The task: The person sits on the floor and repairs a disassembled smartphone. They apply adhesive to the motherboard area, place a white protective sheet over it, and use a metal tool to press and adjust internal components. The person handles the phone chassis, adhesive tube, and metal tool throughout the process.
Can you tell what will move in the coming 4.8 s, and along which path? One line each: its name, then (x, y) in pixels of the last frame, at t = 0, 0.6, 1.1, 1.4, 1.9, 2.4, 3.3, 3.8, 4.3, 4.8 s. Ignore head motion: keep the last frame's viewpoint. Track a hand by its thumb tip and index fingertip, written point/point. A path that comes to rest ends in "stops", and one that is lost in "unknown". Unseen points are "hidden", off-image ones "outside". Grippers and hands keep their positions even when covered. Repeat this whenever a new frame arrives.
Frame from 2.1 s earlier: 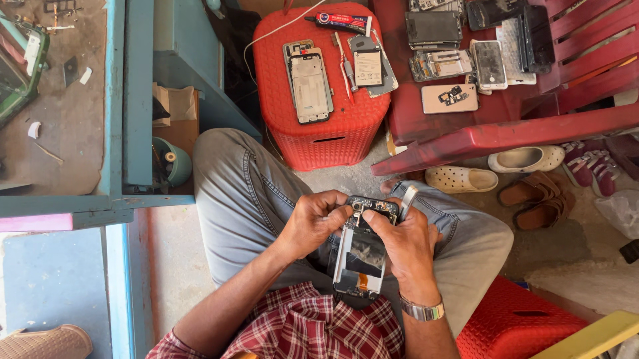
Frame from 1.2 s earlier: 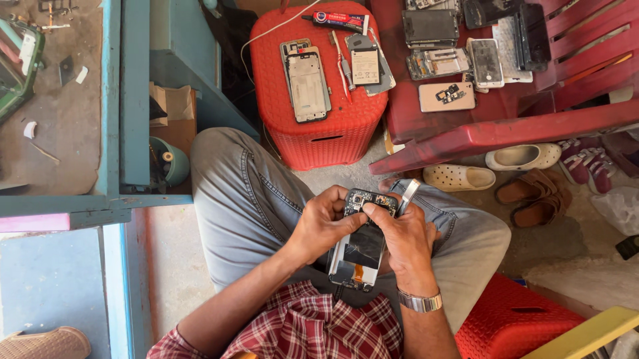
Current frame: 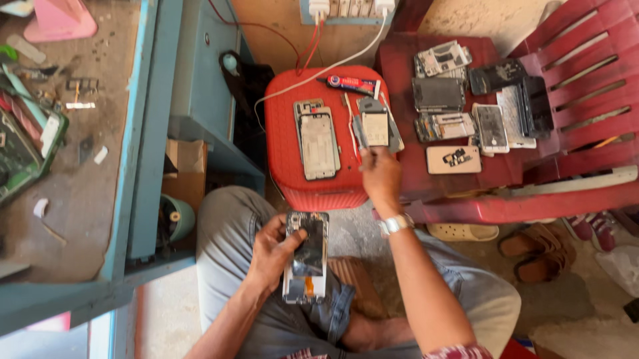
opened smartphone chassis with exposed motherboard: (306, 257) (307, 257) (306, 253) (307, 254) (308, 255) (307, 256) (307, 254) (329, 265) (334, 287) (332, 283)
flat metal pry tool: (359, 138) (335, 123) stops
small gray-handled screwdriver: (355, 135) (355, 129) (367, 108) (369, 167) (365, 160) (372, 163) (365, 180) (354, 258) (360, 290) (368, 304)
left hand: (303, 231)/(303, 221) (306, 232)/(306, 225) (305, 230)/(306, 220) (308, 230)/(309, 220) (309, 231)/(310, 221) (308, 231)/(310, 219) (306, 231)/(299, 207) (328, 241)/(338, 234) (344, 264)/(349, 257) (342, 265)/(344, 256)
right hand: (364, 149)/(368, 152) (357, 131)/(362, 133) (365, 124)/(373, 123) (371, 173)/(372, 168) (355, 161)/(364, 163) (366, 162)/(373, 165) (361, 185)/(368, 179) (368, 262)/(365, 258) (369, 282)/(367, 279) (363, 290)/(372, 275)

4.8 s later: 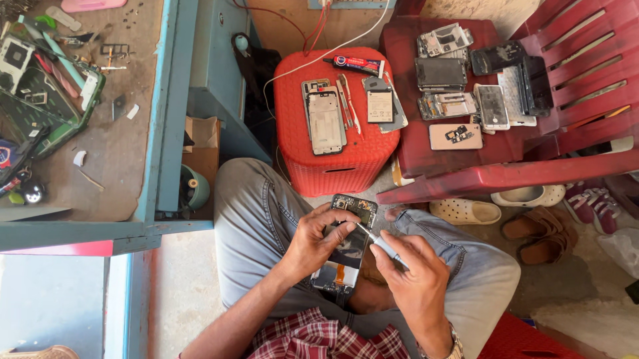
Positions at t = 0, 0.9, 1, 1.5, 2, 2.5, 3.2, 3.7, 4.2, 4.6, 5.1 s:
opened smartphone chassis with exposed motherboard: (344, 244) (344, 247) (342, 248) (345, 246) (345, 235) (344, 231) (343, 230) (347, 220) (352, 227) (354, 234) (356, 227)
small gray-handled screwdriver: (383, 246) (389, 244) (384, 240) (369, 230) (372, 232) (370, 229) (368, 231) (371, 228) (374, 239) (376, 245) (385, 243)
left hand: (354, 227)/(355, 219) (353, 229)/(358, 219) (352, 230)/(357, 220) (349, 235)/(354, 223) (347, 236)/(353, 220) (347, 235)/(354, 219) (345, 235)/(352, 219) (346, 231)/(355, 216) (354, 236)/(360, 226) (355, 241)/(360, 232) (358, 236)/(366, 225)
right hand: (375, 248)/(384, 232) (379, 246)/(389, 228) (374, 242)/(384, 224) (360, 232)/(370, 215) (360, 232)/(374, 222) (364, 228)/(374, 225) (360, 230)/(371, 217) (366, 229)/(374, 221) (377, 237)/(384, 233) (376, 245)/(386, 239) (381, 240)/(389, 232)

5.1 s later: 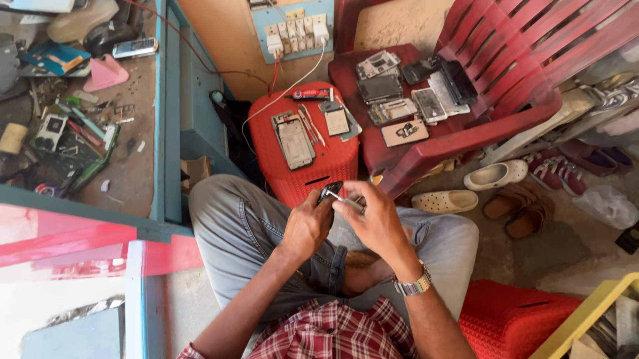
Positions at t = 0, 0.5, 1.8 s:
opened smartphone chassis with exposed motherboard: (326, 201) (324, 195) (312, 194)
small gray-handled screwdriver: (346, 201) (341, 190) (330, 188)
left hand: (330, 210)/(334, 198) (326, 203)/(331, 189) (316, 201)/(320, 184)
right hand: (341, 198)/(348, 194) (339, 188)/(342, 184) (324, 187)/(328, 182)

